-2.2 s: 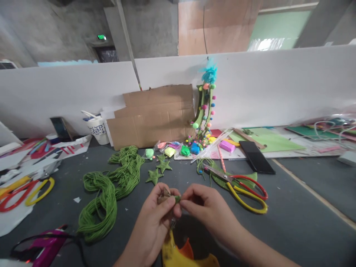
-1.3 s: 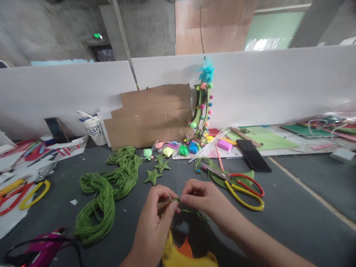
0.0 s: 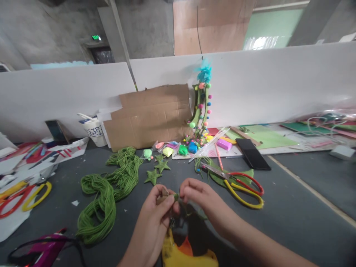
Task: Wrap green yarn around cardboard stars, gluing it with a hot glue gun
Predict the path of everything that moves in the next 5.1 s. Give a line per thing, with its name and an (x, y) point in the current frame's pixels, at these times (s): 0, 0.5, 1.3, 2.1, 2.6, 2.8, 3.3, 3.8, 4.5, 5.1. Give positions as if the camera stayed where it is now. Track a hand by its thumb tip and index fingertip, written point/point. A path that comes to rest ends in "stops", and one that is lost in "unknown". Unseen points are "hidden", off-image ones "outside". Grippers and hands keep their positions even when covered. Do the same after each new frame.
cardboard star: (166, 199) (164, 197) (167, 202) (170, 202) (167, 200) (168, 199) (164, 197) (174, 206) (166, 199) (164, 199)
green yarn strand: (179, 197) (176, 196) (179, 203) (183, 201) (179, 199) (180, 197) (175, 195) (187, 208) (177, 196) (176, 195)
left hand: (173, 194)/(169, 196) (174, 194)/(168, 195) (181, 203)/(172, 200) (181, 204)/(174, 199) (177, 195)/(169, 194) (179, 200)/(173, 196) (175, 195)/(166, 190) (186, 215)/(179, 206) (180, 200)/(170, 198) (176, 199)/(164, 196)
right hand: (183, 187)/(185, 197) (180, 201)/(179, 205) (185, 207)/(186, 215) (182, 198)/(185, 201) (179, 200)/(182, 202) (180, 198)/(183, 201) (182, 201)/(179, 207) (191, 203)/(190, 209) (179, 197)/(181, 204) (179, 202)/(178, 211)

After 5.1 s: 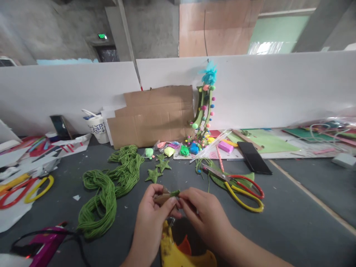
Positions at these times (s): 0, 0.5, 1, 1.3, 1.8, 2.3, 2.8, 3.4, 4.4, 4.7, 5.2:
cardboard star: (166, 197) (168, 199) (171, 200) (164, 195) (172, 204) (168, 197) (167, 196) (177, 212) (162, 192) (146, 176) (161, 182)
green yarn strand: (177, 194) (179, 198) (183, 201) (175, 193) (182, 204) (179, 196) (178, 194) (187, 212) (173, 191) (168, 185) (182, 198)
left hand: (178, 197)/(166, 194) (180, 201)/(171, 195) (181, 203)/(173, 198) (175, 195)/(166, 190) (181, 207)/(176, 202) (179, 200)/(171, 194) (177, 195)/(168, 190) (188, 217)/(178, 209) (175, 192)/(170, 189) (151, 179)/(147, 176) (172, 185)/(166, 180)
right hand: (181, 200)/(179, 209) (184, 206)/(185, 213) (183, 199)/(185, 200) (183, 201)/(178, 207) (188, 208)/(190, 215) (182, 199)/(185, 204) (184, 202)/(182, 210) (187, 206)/(189, 211) (183, 203)/(174, 206) (183, 190)/(178, 194) (192, 182)/(185, 172)

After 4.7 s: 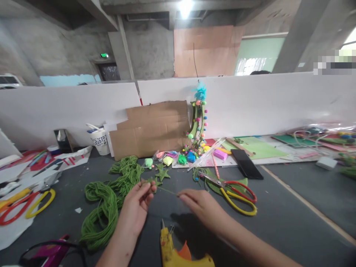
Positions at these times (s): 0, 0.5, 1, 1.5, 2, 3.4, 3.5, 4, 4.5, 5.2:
cardboard star: (148, 184) (162, 189) (162, 191) (164, 195) (169, 202) (168, 197) (167, 197) (164, 195) (177, 212) (166, 197)
green yarn strand: (169, 191) (181, 203) (171, 189) (173, 196) (179, 203) (176, 196) (175, 196) (173, 195) (187, 213) (175, 197)
left hand: (153, 187)/(149, 183) (172, 191)/(166, 187) (172, 191)/(165, 188) (173, 195)/(167, 192) (177, 206)/(173, 198) (179, 199)/(171, 196) (178, 198)/(170, 196) (174, 197)/(165, 194) (187, 218)/(178, 215) (175, 199)/(168, 199)
right hand: (182, 196)/(177, 200) (190, 187)/(184, 179) (180, 198)/(172, 197) (182, 210)/(177, 213) (184, 200)/(183, 208) (179, 198)/(179, 206) (180, 198)/(178, 206) (183, 207)/(177, 212) (185, 207)/(187, 211) (180, 203)/(175, 209)

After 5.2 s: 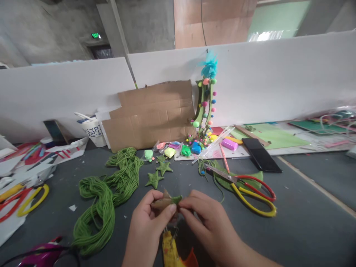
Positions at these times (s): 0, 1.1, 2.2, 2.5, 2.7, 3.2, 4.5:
cardboard star: (166, 202) (169, 204) (166, 203) (169, 204) (168, 203) (167, 203) (176, 212)
green yarn strand: (177, 200) (181, 204) (181, 202) (181, 205) (181, 202) (180, 203) (187, 214)
left hand: (178, 205)/(168, 204) (179, 208)/(174, 205) (176, 205)/(169, 202) (179, 209)/(174, 209) (178, 206)/(172, 204) (179, 207)/(171, 206) (183, 220)/(176, 212)
right hand: (183, 209)/(178, 216) (179, 213)/(185, 214) (189, 196)/(187, 196) (186, 202)/(189, 208) (186, 200)/(187, 202) (185, 202)/(186, 201) (184, 205)/(188, 207)

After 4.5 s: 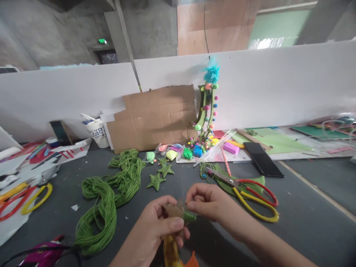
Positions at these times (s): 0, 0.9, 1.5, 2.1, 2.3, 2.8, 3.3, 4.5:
cardboard star: (178, 213) (168, 200) (179, 216) (168, 201) (172, 205) (178, 217) (172, 202) (176, 207)
green yarn strand: (189, 215) (177, 201) (190, 220) (178, 200) (181, 205) (188, 220) (181, 201) (185, 207)
left hand: (185, 221)/(179, 213) (174, 202)/(170, 204) (186, 225)/(178, 220) (176, 204)/(170, 204) (179, 210)/(173, 208) (187, 227)/(179, 221) (179, 208)/(173, 201) (184, 210)/(175, 204)
right hand: (186, 206)/(190, 208) (184, 214)/(178, 220) (187, 214)/(190, 216) (183, 213)/(177, 221) (187, 212)/(185, 225) (189, 212)/(192, 219) (183, 208)/(183, 215) (183, 205)/(185, 207)

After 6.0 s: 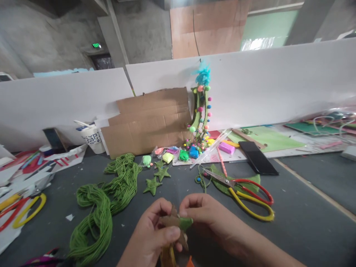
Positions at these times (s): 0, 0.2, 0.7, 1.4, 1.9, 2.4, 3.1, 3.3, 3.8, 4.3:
cardboard star: (174, 222) (172, 217) (165, 208) (169, 215) (177, 225) (168, 209) (167, 207) (170, 212) (179, 230) (174, 213)
green yarn strand: (184, 222) (181, 215) (175, 206) (178, 215) (186, 227) (177, 206) (176, 205) (178, 214) (188, 235) (183, 217)
left hand: (182, 229)/(171, 221) (181, 221)/(170, 216) (173, 211)/(162, 211) (172, 221)/(169, 220) (183, 232)/(173, 222) (174, 212)/(165, 208) (172, 210)/(167, 209) (174, 218)/(172, 215) (183, 240)/(176, 228) (178, 217)/(174, 209)
right hand: (179, 215)/(182, 216) (177, 215)/(180, 215) (178, 215)/(174, 224) (184, 215)/(185, 224) (182, 217)/(185, 219) (183, 211)/(184, 224) (182, 221)/(180, 229) (183, 216)/(183, 225) (183, 224)/(188, 226) (179, 209)/(183, 216)

